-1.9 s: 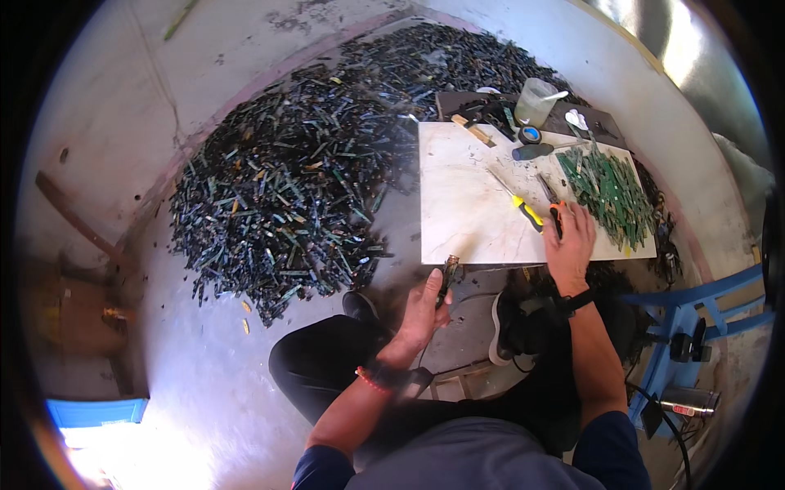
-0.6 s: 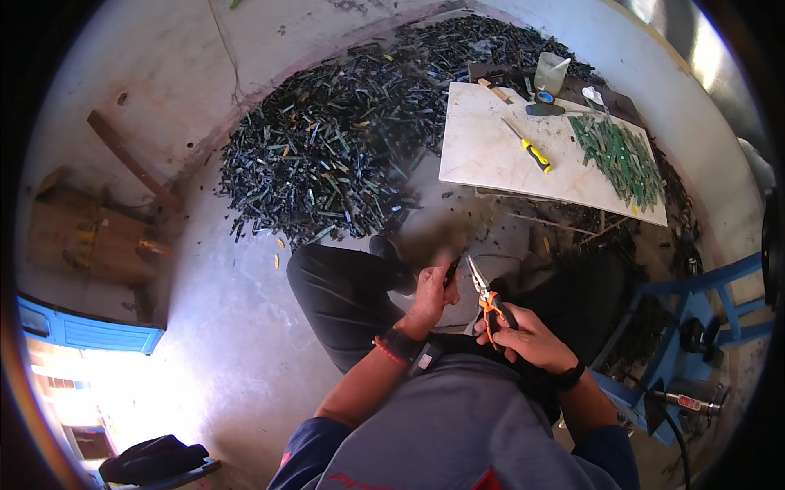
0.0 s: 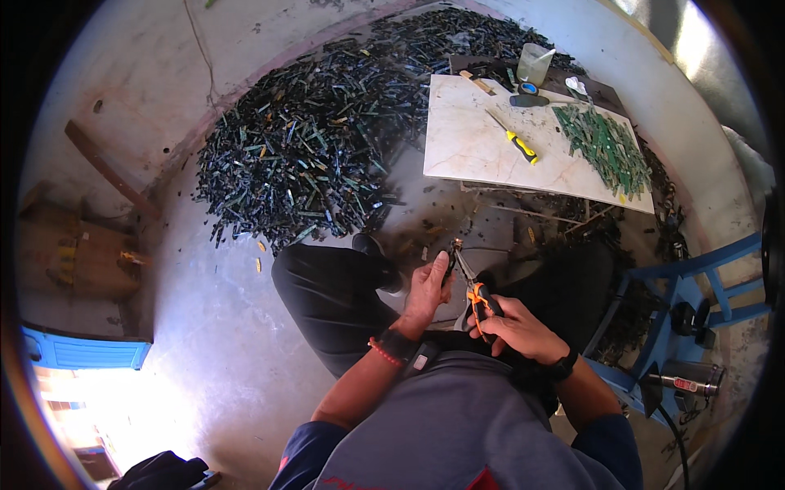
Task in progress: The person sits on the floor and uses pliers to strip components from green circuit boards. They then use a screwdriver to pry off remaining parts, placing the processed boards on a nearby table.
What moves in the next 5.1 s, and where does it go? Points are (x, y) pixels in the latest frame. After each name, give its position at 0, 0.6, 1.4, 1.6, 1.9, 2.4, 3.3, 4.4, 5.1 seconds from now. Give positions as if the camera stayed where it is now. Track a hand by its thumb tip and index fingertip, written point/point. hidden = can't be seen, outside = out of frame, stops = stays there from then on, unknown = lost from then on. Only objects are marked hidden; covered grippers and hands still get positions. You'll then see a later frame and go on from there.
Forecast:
orange-handled needle-nose pliers: (475, 290) (471, 285) (471, 291) (470, 292) (472, 290) (484, 284) (468, 304) (499, 279) (502, 276)
narrow green circuit board with black parts: (450, 262) (449, 258) (453, 262) (452, 263) (454, 262) (434, 262) (471, 266) (472, 271) (459, 264)
left hand: (441, 252)/(452, 280) (442, 255)/(452, 277) (446, 258)/(453, 283) (446, 260)/(453, 283) (447, 257)/(453, 284) (418, 253)/(448, 287) (440, 245)/(460, 268) (474, 272)/(462, 298) (458, 273)/(451, 294)
right hand: (484, 324)/(473, 313) (479, 306)/(467, 309) (476, 300)/(465, 313) (475, 297)/(463, 313) (475, 293)/(461, 309) (486, 299)/(497, 296) (478, 310)/(465, 329) (507, 292)/(518, 285) (515, 284)/(522, 280)

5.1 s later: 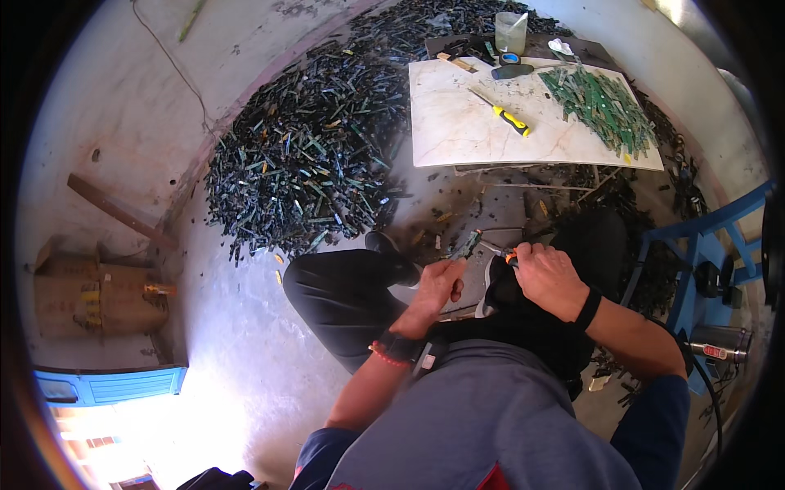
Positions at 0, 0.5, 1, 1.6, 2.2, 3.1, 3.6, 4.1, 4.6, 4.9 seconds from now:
orange-handled needle-nose pliers: (510, 257) (512, 259) (507, 260) (502, 257) (513, 248) (500, 257) (497, 256) (493, 259) stops
narrow green circuit board with black parts: (465, 251) (470, 252) (466, 260) (463, 253) (443, 250) (445, 253) (449, 253) stops
left hand: (465, 260)/(461, 283) (471, 261)/(454, 284) (473, 267)/(453, 277) (469, 257)/(456, 268) (458, 253)/(444, 282) (462, 254)/(449, 279) (467, 256)/(455, 277) (470, 255)/(462, 277) stops
right hand: (525, 265)/(532, 259) (527, 270)/(537, 265) (523, 265)/(529, 255) (523, 265)/(525, 259) (513, 268)/(509, 274) (514, 276)/(517, 252) (521, 271)/(518, 247) (515, 274)/(516, 251) (508, 280)/(514, 262) (501, 283)/(510, 263)

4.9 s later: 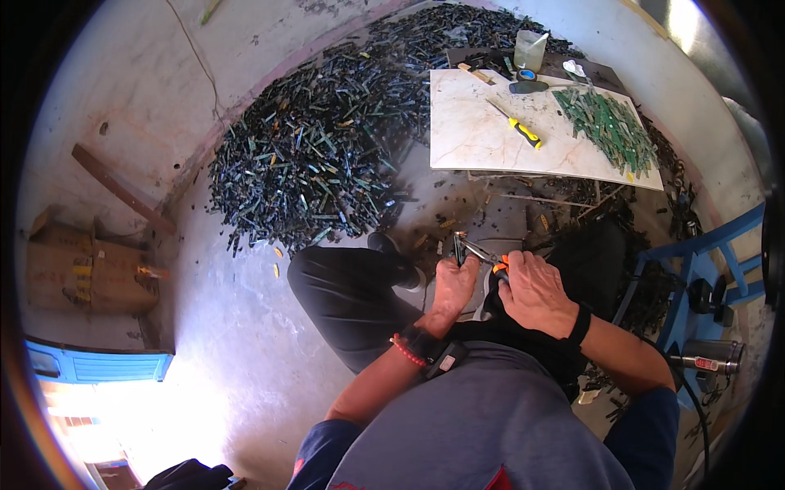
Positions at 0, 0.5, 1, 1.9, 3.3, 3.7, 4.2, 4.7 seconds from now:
left hand: (471, 257)/(470, 277) (475, 257)/(460, 279) (473, 260)/(455, 285) (475, 258)/(461, 281) (478, 261)/(464, 283) stops
right hand: (507, 285)/(517, 266) (514, 284)/(522, 271) (518, 293)/(508, 294) (517, 284)/(522, 265) (524, 286)/(528, 258) (522, 285)/(526, 258) (517, 292)/(522, 272) (516, 295)/(519, 272)

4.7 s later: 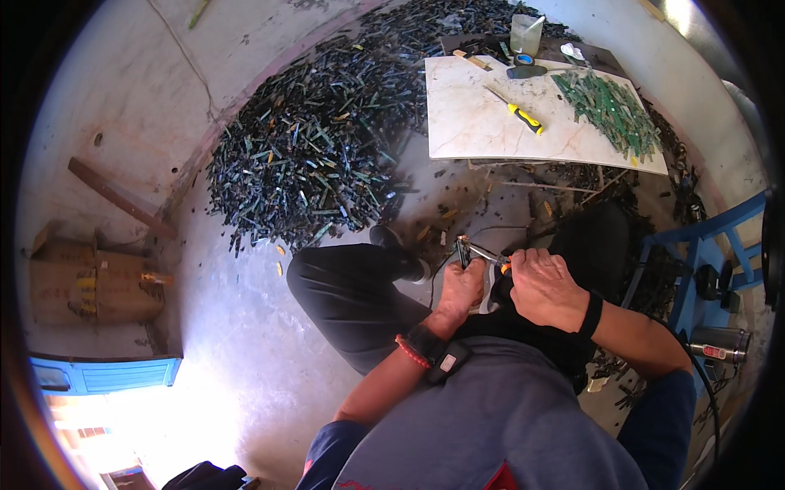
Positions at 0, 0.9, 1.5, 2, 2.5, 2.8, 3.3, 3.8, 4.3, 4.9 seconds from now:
orange-handled needle-nose pliers: (504, 262) (507, 261) (507, 255) (514, 255) (516, 251) (522, 251) (518, 255) (520, 257) (507, 253) (512, 250)
narrow green circuit board with black parts: (464, 256) (464, 258) (470, 250) (478, 250) (477, 247) (474, 246) (475, 249) (478, 249) (466, 253) (451, 257)
left hand: (482, 259)/(472, 277) (483, 264)/(466, 284) (486, 255)/(480, 272) (493, 254)/(488, 269) (494, 251)/(483, 268) (492, 252)/(477, 267) (492, 258)/(479, 272) (494, 258)/(477, 274) (490, 259)/(475, 274) (471, 262)/(458, 281)
right hand: (522, 286)/(525, 262) (528, 275)/(525, 259) (525, 268)/(523, 249) (532, 269)/(531, 253) (534, 267)/(534, 252) (541, 269)/(543, 259) (537, 269)/(539, 262) (530, 271)/(532, 263) (520, 256)/(521, 246) (520, 268)/(523, 267)

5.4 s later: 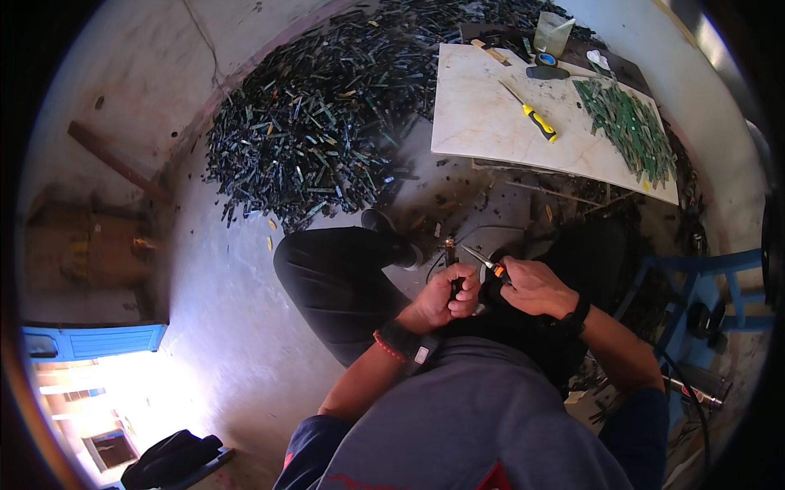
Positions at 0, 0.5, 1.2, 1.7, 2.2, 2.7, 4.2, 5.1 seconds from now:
orange-handled needle-nose pliers: (497, 269) (495, 270) (498, 270) (491, 244) (490, 272) (492, 283) (499, 274) (491, 236)
left hand: (470, 271)/(460, 288) (475, 270)/(464, 288) (484, 272)/(463, 287) (472, 258)/(452, 274) (477, 270)/(455, 284) unknown
right hand: (507, 287)/(509, 273) (504, 288)/(508, 273) (505, 286)/(508, 273) (501, 246)/(503, 237) (496, 290)/(501, 273) (494, 302)/(512, 311) (504, 295)/(510, 299) (504, 240)/(501, 227)

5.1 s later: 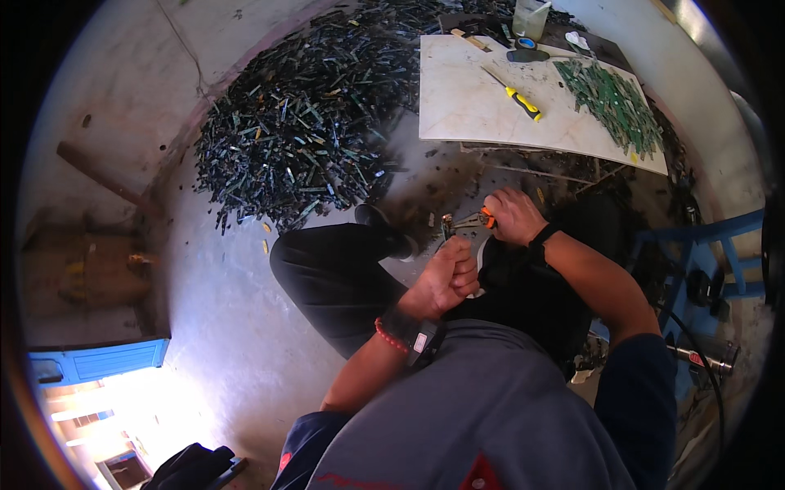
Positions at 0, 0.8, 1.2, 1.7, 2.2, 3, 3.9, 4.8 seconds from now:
orange-handled needle-nose pliers: (485, 218) (499, 265) (495, 257) (491, 245) (493, 267) (492, 249) (491, 240) (511, 267)
narrow green circuit board with black parts: (448, 233) (457, 257) (447, 251) (445, 236) (451, 251) (438, 243) (447, 241) (449, 271)
left hand: (469, 243)/(448, 260) (470, 271)/(448, 290) (459, 259)/(452, 281) (460, 240)/(454, 253) (469, 266)/(448, 282) (454, 252)/(448, 262) (455, 246)/(451, 259) (462, 289)/(446, 304)
right hand: (498, 221)/(494, 208) (495, 280)/(495, 273) (499, 269)/(505, 260) (497, 258)/(507, 253) (503, 291)/(505, 294) (500, 264)/(507, 251) (503, 254)/(509, 241) (513, 284)/(518, 276)

